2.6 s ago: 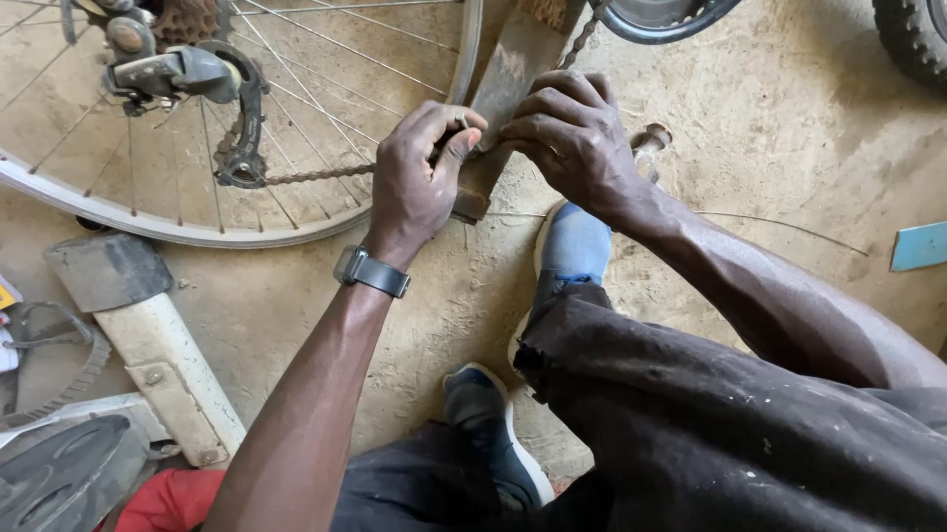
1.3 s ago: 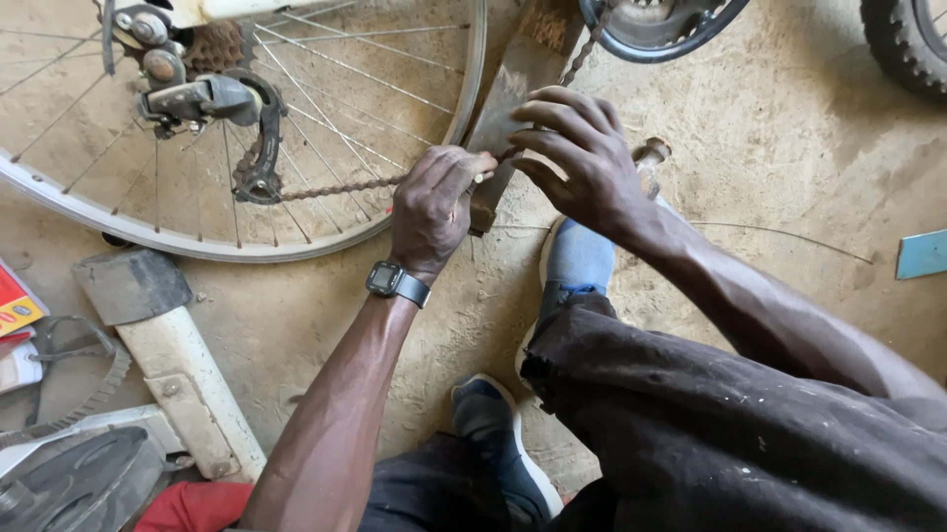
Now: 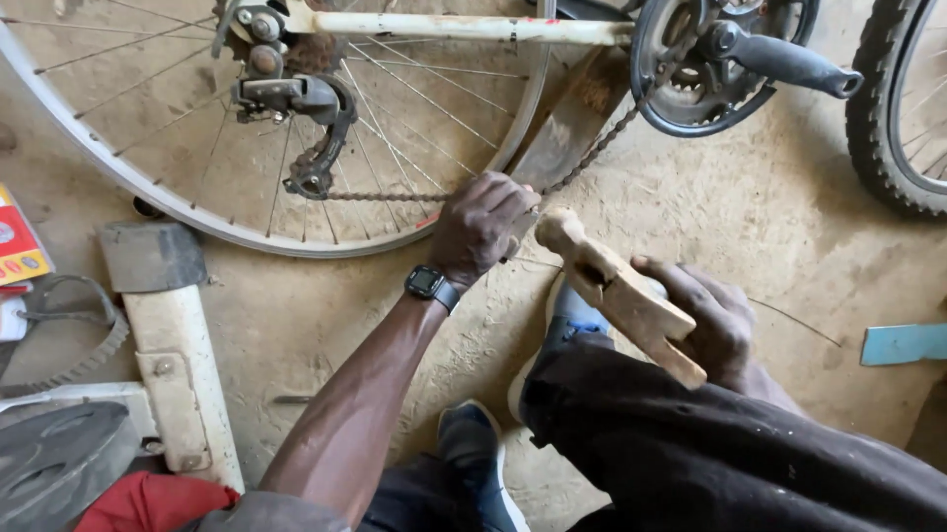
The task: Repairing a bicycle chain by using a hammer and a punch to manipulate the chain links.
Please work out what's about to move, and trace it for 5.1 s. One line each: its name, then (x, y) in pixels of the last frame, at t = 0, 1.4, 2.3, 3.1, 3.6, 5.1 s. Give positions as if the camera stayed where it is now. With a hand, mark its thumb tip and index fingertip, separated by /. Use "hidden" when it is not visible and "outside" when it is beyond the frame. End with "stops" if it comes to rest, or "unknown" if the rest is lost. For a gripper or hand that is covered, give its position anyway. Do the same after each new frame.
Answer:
claw hammer: (621, 296) (610, 282) (734, 290) (706, 275) (689, 275) (689, 275)
thin metal punch: (533, 211) hidden hidden (426, 139) (492, 147) (445, 235)
rusty bicycle chain: (545, 192) (550, 194) (529, 192) (445, 164) stops
rusty flat metal bar: (565, 136) (565, 136) (565, 136) (565, 136) (565, 136) (549, 166)
left hand: (525, 193)/(528, 200) (530, 198)/(542, 201) (515, 210)/(521, 203) (396, 120)/(433, 137) (500, 152)/(529, 181) (443, 252)/(449, 251)
right hand: (634, 306)/(635, 259) (629, 285)/(622, 253) (656, 258)/(658, 228) (705, 289)/(723, 272) (711, 227)/(710, 208) (538, 242)/(512, 227)

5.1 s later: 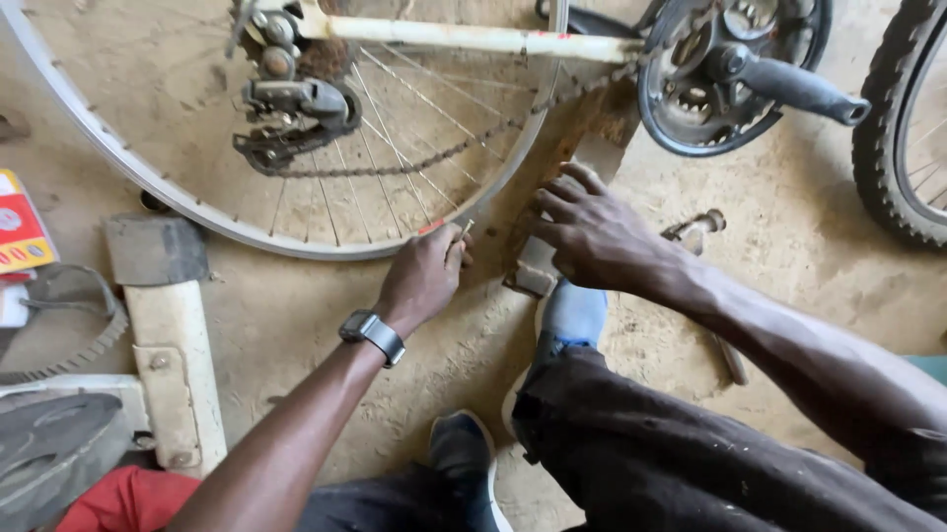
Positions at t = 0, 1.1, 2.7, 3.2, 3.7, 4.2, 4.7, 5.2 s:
thin metal punch: (465, 231) (487, 180) hidden hidden hidden hidden hidden hidden
rusty bicycle chain: (471, 143) (471, 143) (471, 143) (471, 143) (471, 143) (471, 143) (484, 137) (489, 134)
rusty flat metal bar: (580, 170) (611, 152) (588, 166) stops
left hand: (462, 247)/(467, 247) (490, 203)/(502, 207) unknown
right hand: (557, 245)/(533, 228) (538, 232)/(533, 215) unknown

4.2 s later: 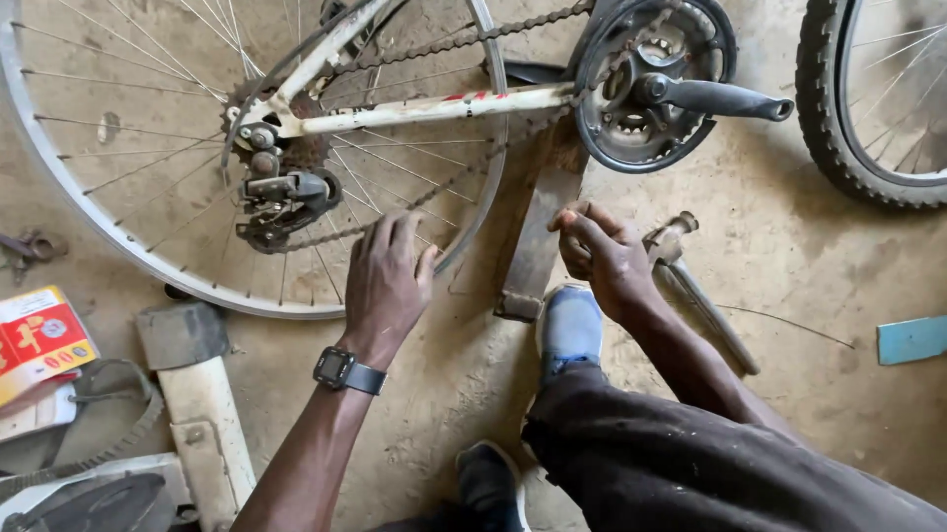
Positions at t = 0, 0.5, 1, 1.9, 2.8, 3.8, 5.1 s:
rusty bicycle chain: (441, 188) (412, 212) (409, 214) (402, 212) (403, 212) (407, 212) (507, 308)
left hand: (431, 249)/(422, 219) (384, 252)/(375, 231) (370, 241)/(368, 242) (373, 232)/(366, 238) (378, 227)/(364, 243) (382, 228)/(367, 245) (477, 323)/(460, 341)
right hand: (568, 215)/(553, 221) (524, 225)/(512, 232) (442, 191)/(445, 207) (432, 195)/(434, 204) (427, 184)/(428, 206) (433, 179)/(418, 200) (551, 274)/(531, 270)

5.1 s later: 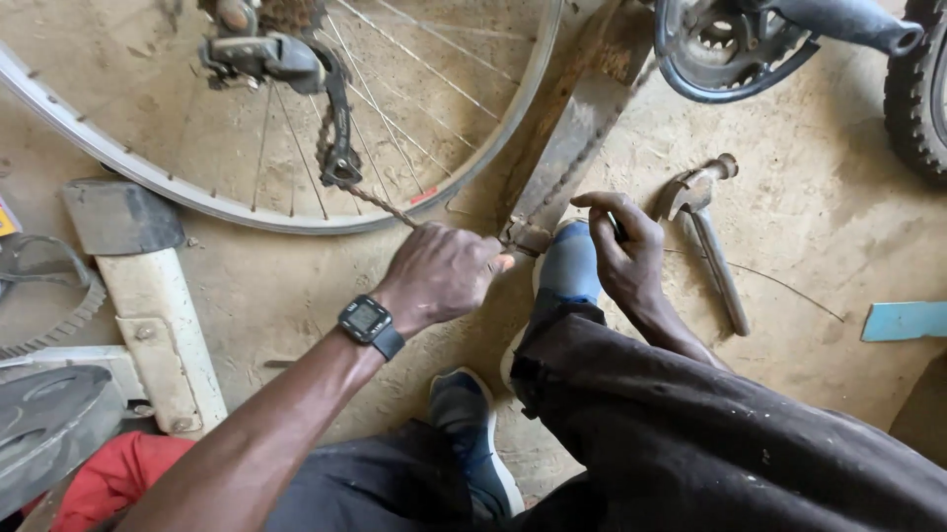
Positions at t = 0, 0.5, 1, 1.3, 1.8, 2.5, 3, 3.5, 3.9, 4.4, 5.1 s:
thin metal punch: hidden hidden (596, 221) (606, 211) (620, 185) (578, 176) (562, 188) (619, 186) (664, 184) (607, 216) (645, 194)
rusty bicycle chain: (518, 236) (524, 215) (434, 119) (462, 124) (540, 205) (544, 200) (539, 175) (540, 173) (593, 197) (597, 190) (600, 190)
small metal nut: hidden hidden hidden hidden hidden hidden (528, 176) (550, 181) (569, 186) stops
left hand: (501, 256)/(476, 273) (522, 223)/(477, 262) (439, 141)/(417, 214) (449, 153)/(431, 214) (527, 224)/(492, 252) (518, 216)/(495, 243) (500, 184)/(477, 220) (499, 181)/(476, 219) (538, 210)/(510, 236) (558, 203)/(523, 233) (555, 201)/(521, 213)
right hand: (597, 213)/(575, 204) (587, 211)/(585, 186) (578, 216)/(568, 210) (604, 205)/(588, 172) (617, 193)/(622, 180) (580, 182)/(587, 166) (545, 185)/(552, 179) (571, 174)/(576, 174) (676, 174)/(680, 172) (607, 226)/(613, 215) (631, 208)/(646, 194)

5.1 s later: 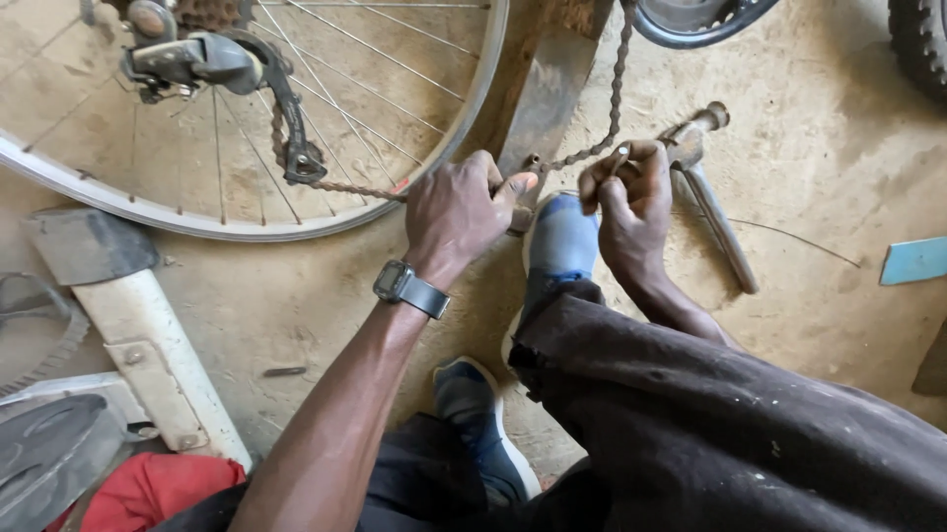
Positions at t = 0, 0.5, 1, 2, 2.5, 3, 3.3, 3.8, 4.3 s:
thin metal punch: (617, 158) (622, 138) (692, 104) (743, 22) (715, 45) (716, 44) (706, 53) (697, 69) (690, 73)
rusty bicycle chain: (568, 160) (563, 155) (572, 139) (523, 102) (514, 114) (516, 113) (505, 115) (499, 122) (497, 124)
rear derailleur: (240, 74) (240, 74) (240, 74) (256, 90) (258, 89) (255, 93) (241, 71) (235, 70) (230, 70)
left hand: (523, 177)/(490, 194) (517, 175)/(485, 196) (528, 161)/(498, 148) (300, 129)/(303, 154) (291, 134)/(291, 153) (289, 138)/(295, 157) (283, 126)/(290, 153) (273, 117)/(277, 152) (278, 119)/(274, 157)
right hand: (604, 174)/(617, 158) (595, 130)/(588, 150) (667, 88)/(639, 123) (710, 7)/(680, 52) (680, 29)/(654, 71) (677, 30)/(653, 66) (670, 51)/(649, 77) (665, 63)/(638, 90) (659, 63)/(633, 93)

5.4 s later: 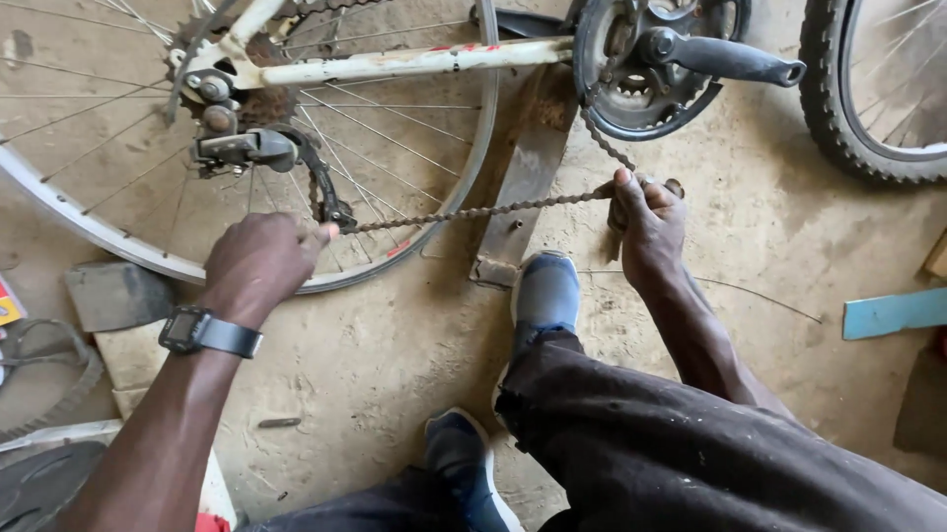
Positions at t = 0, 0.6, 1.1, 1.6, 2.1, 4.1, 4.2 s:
thin metal punch: hidden hidden hidden (521, 180) (491, 246) (221, 234) (234, 223)
rusty bicycle chain: (488, 211) (521, 198) (464, 198) (423, 169) (396, 199) hidden hidden
rear derailleur: (284, 157) (274, 179) (274, 179) (274, 179) (274, 179) hidden hidden
left hand: (331, 235)/(306, 259) (458, 225)/(446, 223) (385, 218)/(375, 222) (365, 217)/(359, 226) (358, 305)/(351, 281) (271, 268)/(259, 189) (258, 248)/(244, 186)
right hand: (622, 171)/(601, 191) (617, 163)/(596, 184) (543, 181)/(552, 210) (504, 189)/(474, 175) (477, 256)/(436, 226) (251, 208)/(175, 223) (223, 175)/(169, 196)

